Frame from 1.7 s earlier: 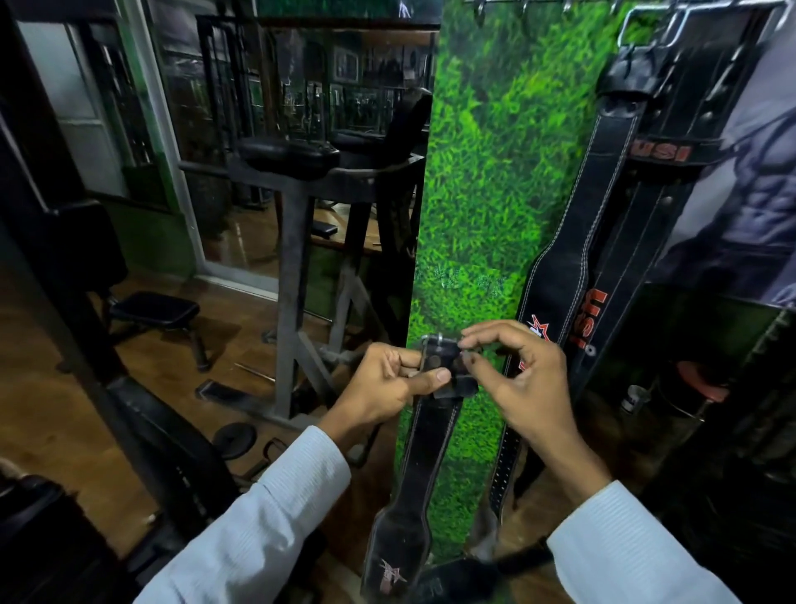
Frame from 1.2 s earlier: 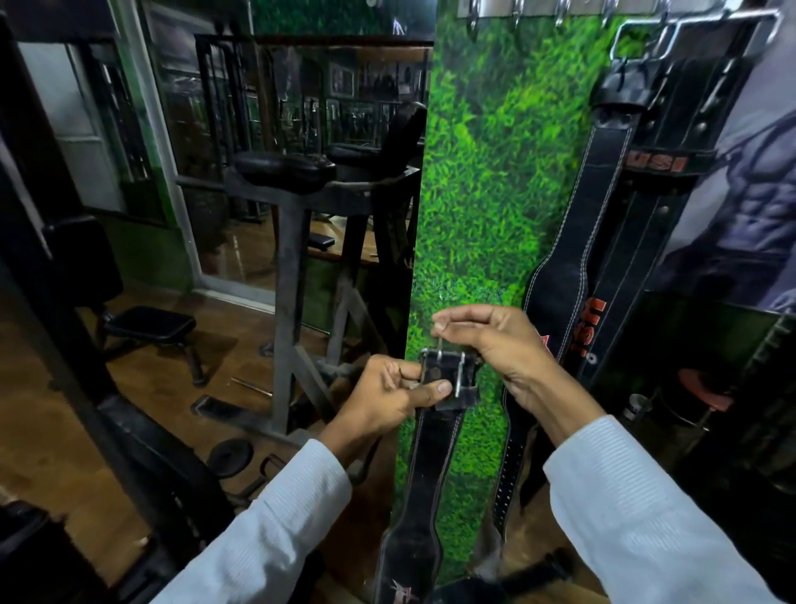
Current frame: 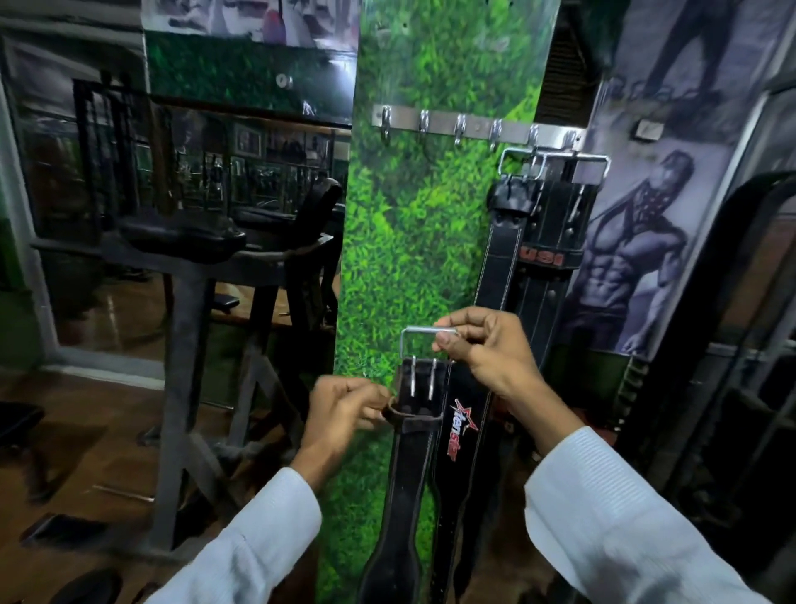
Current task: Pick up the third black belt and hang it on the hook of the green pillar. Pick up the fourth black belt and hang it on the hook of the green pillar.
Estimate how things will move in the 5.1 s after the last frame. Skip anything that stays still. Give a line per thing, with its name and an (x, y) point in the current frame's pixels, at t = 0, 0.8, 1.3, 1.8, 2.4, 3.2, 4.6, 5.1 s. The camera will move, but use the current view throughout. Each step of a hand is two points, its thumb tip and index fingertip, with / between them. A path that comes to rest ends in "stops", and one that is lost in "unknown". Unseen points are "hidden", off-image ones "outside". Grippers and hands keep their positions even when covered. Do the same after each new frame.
black leather belt with red and white star logo: (396, 563) (455, 325) (459, 329) (450, 376) (444, 394) (440, 434) stops
left hand: (382, 393)/(392, 399) (478, 142)/(472, 149) (477, 149)/(476, 139) (452, 227)/(447, 214) (436, 354)/(438, 341) (388, 468)/(394, 494) outside unknown
right hand: (435, 339)/(437, 329) (493, 142)/(499, 136) (507, 150)/(508, 139) (508, 221)/(500, 215) (457, 349)/(467, 338) (463, 487)/(450, 515) outside unknown

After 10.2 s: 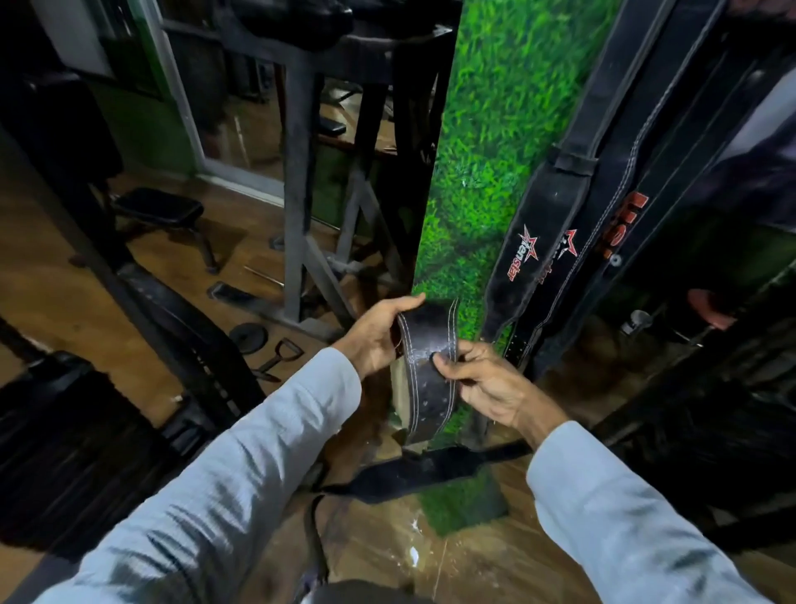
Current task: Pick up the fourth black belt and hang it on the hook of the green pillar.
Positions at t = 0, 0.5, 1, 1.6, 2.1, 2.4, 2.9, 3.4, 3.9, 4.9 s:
black Iron Blast belt with tan lining: (423, 361) (430, 352) (432, 335) (426, 380) (448, 419) (433, 415) (427, 431) (409, 423) (415, 431) (412, 430)
left hand: (428, 291)/(440, 310) (422, 407)/(440, 382) (433, 332)/(437, 322) (438, 286)/(440, 278) (455, 296)/(468, 313) (461, 323)/(461, 319) (463, 265)/(463, 289) (472, 273)/(449, 287) (451, 277)/(449, 268) (471, 287)/(465, 280)
right hand: (433, 372)/(426, 358) (439, 323)/(427, 329) (452, 370)/(443, 353) (449, 345)/(445, 331) (464, 318)/(461, 307) (474, 349)/(471, 352) (463, 308)/(453, 306) (496, 256)/(480, 268) (514, 245)/(494, 272) (466, 238)/(461, 240)

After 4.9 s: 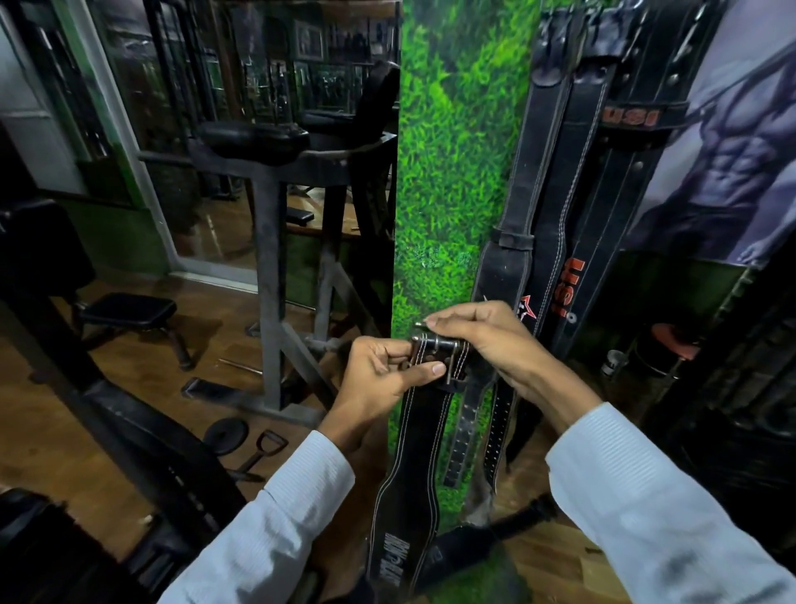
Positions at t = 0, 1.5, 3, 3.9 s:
black Iron Blast belt with tan lining: (402, 529) (441, 354) (444, 275) (451, 342)
left hand: (439, 369)/(433, 362) (433, 133)/(428, 121) outside (442, 262)/(447, 233)
right hand: (427, 326)/(423, 327) (460, 112)/(464, 137) outside (444, 207)/(451, 209)

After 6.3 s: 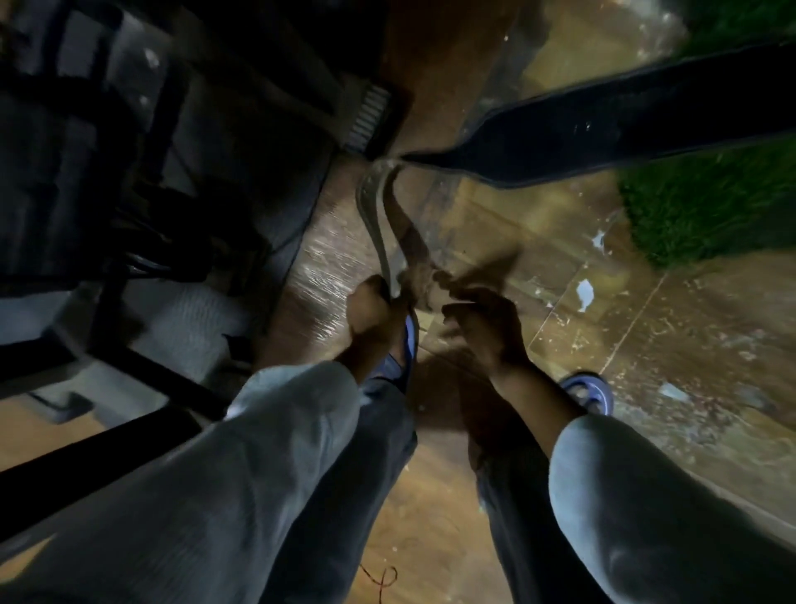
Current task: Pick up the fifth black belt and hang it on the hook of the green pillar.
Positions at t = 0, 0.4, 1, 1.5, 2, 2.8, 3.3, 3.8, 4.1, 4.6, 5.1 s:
black USI Universal leather belt: (634, 122) outside hidden hidden hidden hidden hidden hidden hidden hidden hidden

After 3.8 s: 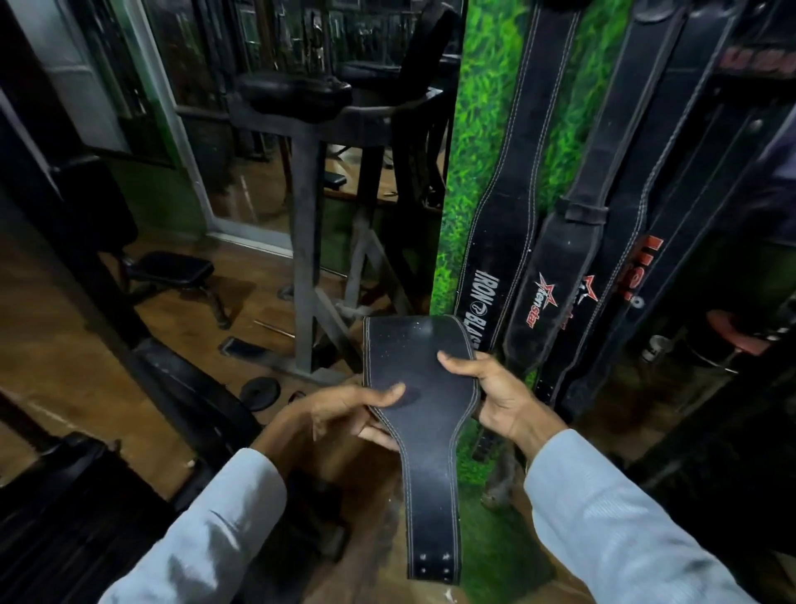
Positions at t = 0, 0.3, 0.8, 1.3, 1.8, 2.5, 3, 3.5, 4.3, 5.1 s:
black USI Universal leather belt: (420, 367) (414, 368) (400, 403) (399, 432) (386, 466) (387, 461) (387, 477) (378, 461) (381, 425) (407, 392)
left hand: (413, 388)/(421, 387) (400, 359)/(403, 346) (384, 373)/(394, 374) (387, 357)/(386, 356) (380, 331)/(380, 335) (382, 306)/(378, 333) (378, 283)/(387, 289) (396, 291)/(399, 278) (411, 263)/(413, 257) (431, 246)/(436, 233)
right hand: (435, 366)/(426, 361) (433, 402)/(424, 389) (429, 366)/(427, 357) (436, 341)/(426, 341) (410, 384)/(407, 393) (399, 338)/(408, 338) (397, 362)/(396, 365) (408, 255)/(417, 255) (435, 188)/(431, 144) (449, 152)/(450, 181)

